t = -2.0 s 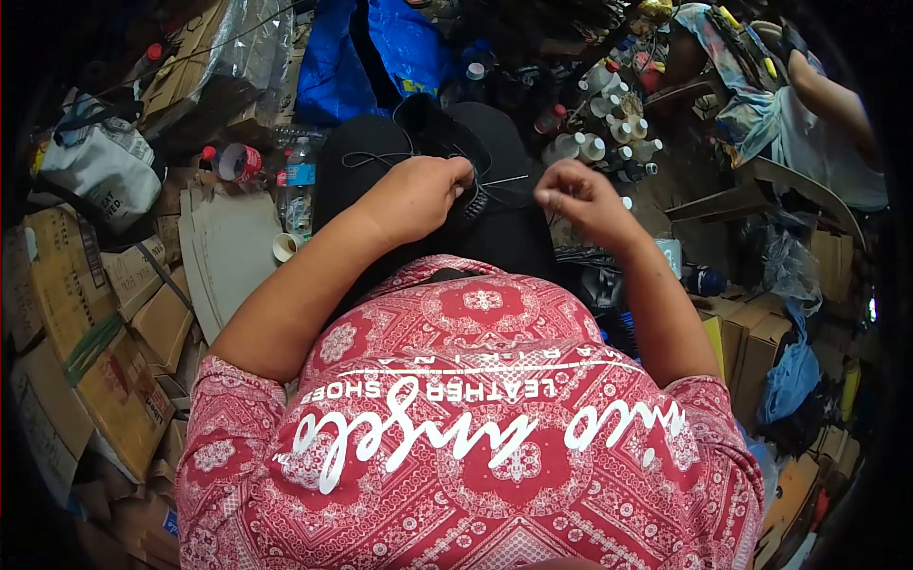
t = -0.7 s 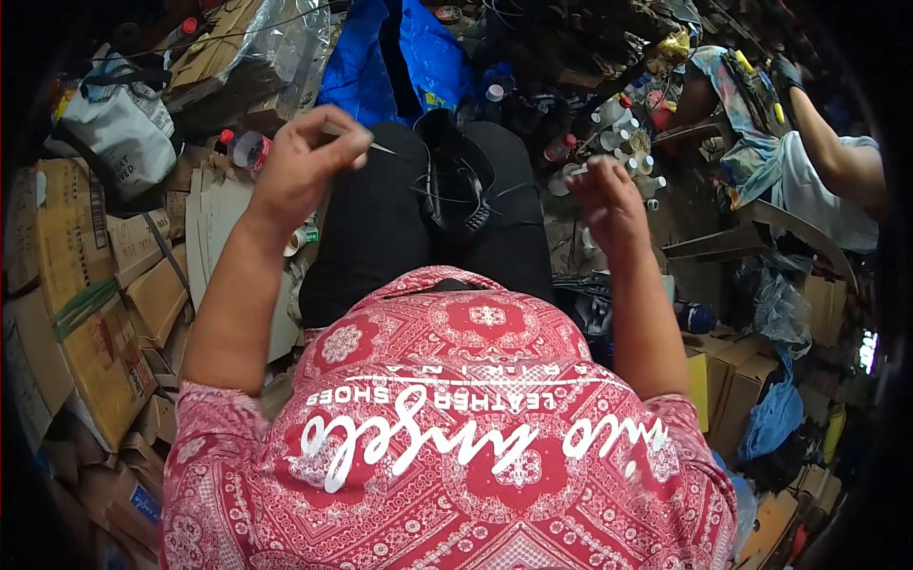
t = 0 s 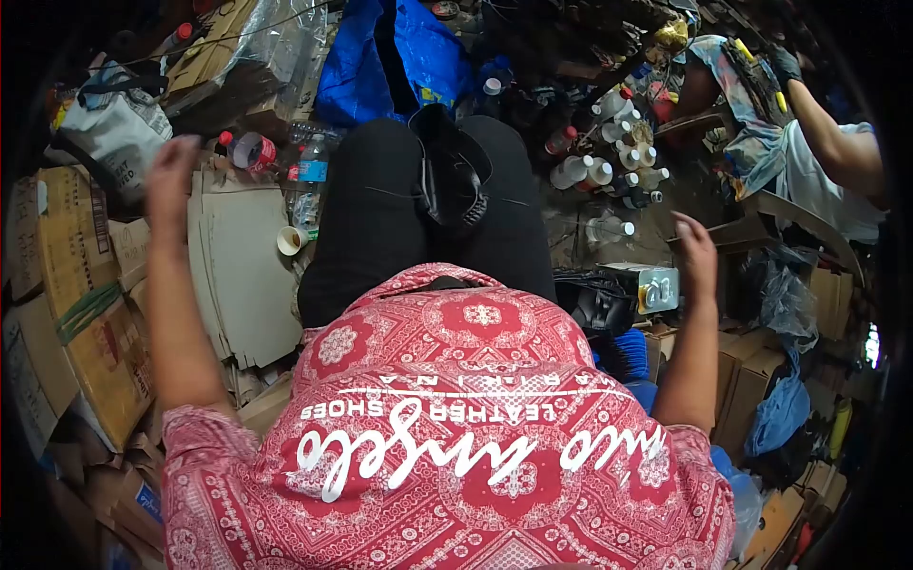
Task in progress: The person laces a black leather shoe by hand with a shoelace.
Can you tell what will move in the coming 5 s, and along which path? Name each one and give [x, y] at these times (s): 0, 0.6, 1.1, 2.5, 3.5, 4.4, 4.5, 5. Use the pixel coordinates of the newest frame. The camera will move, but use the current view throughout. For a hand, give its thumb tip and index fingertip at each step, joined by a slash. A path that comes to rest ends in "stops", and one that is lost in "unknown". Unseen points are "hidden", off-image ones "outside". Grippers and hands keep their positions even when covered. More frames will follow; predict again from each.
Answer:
thin dark shoelace: [499, 199] [491, 194] [485, 198] [455, 205] [492, 198] [399, 300] [431, 235] [432, 236]
left hand: [193, 143]/[197, 137] [474, 193]/[475, 178] [471, 196]/[482, 190] [395, 209]/[405, 198] [256, 450]/[306, 411] [417, 270]/[441, 249] [430, 223]/[450, 205] [424, 215]/[422, 213]
right hand: [679, 226]/[673, 215] [513, 200]/[506, 188] [503, 215]/[495, 204] [556, 225]/[572, 232] [560, 168]/[562, 133] [480, 188]/[472, 149] [477, 194]/[473, 154] [470, 216]/[490, 190]

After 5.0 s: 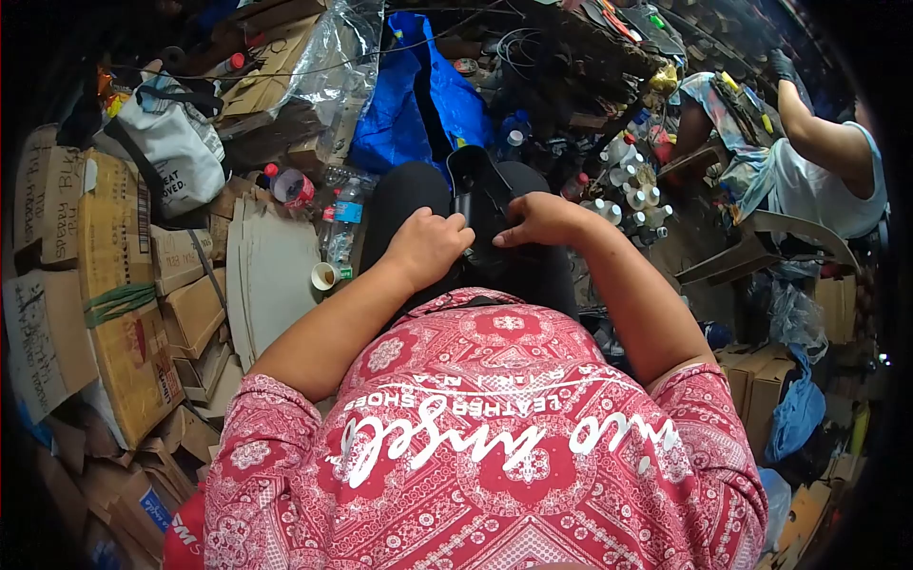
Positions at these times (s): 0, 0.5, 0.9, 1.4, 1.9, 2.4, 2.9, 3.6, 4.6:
black leather shoe: [482, 207] [502, 195] [501, 195] [486, 194] stops
thin dark shoelace: [464, 265] [463, 282] [458, 282] [463, 275] [525, 239] [529, 228] [519, 228] [518, 227] [506, 225]
left hand: [456, 246]/[455, 244] [475, 232]/[475, 234] [479, 224]/[478, 224] [487, 222]/[491, 204] [518, 224]/[508, 211] [511, 216]/[511, 211] [503, 216]/[513, 215] [500, 227]/[516, 220] [428, 203]/[442, 192]
right hand: [497, 246]/[512, 226] [522, 226]/[537, 224] [526, 227]/[539, 223] [515, 215]/[527, 204] [537, 253]/[560, 258] [557, 243]/[546, 231] [548, 238]/[532, 225] [545, 236]/[530, 229] [534, 253]/[519, 235]

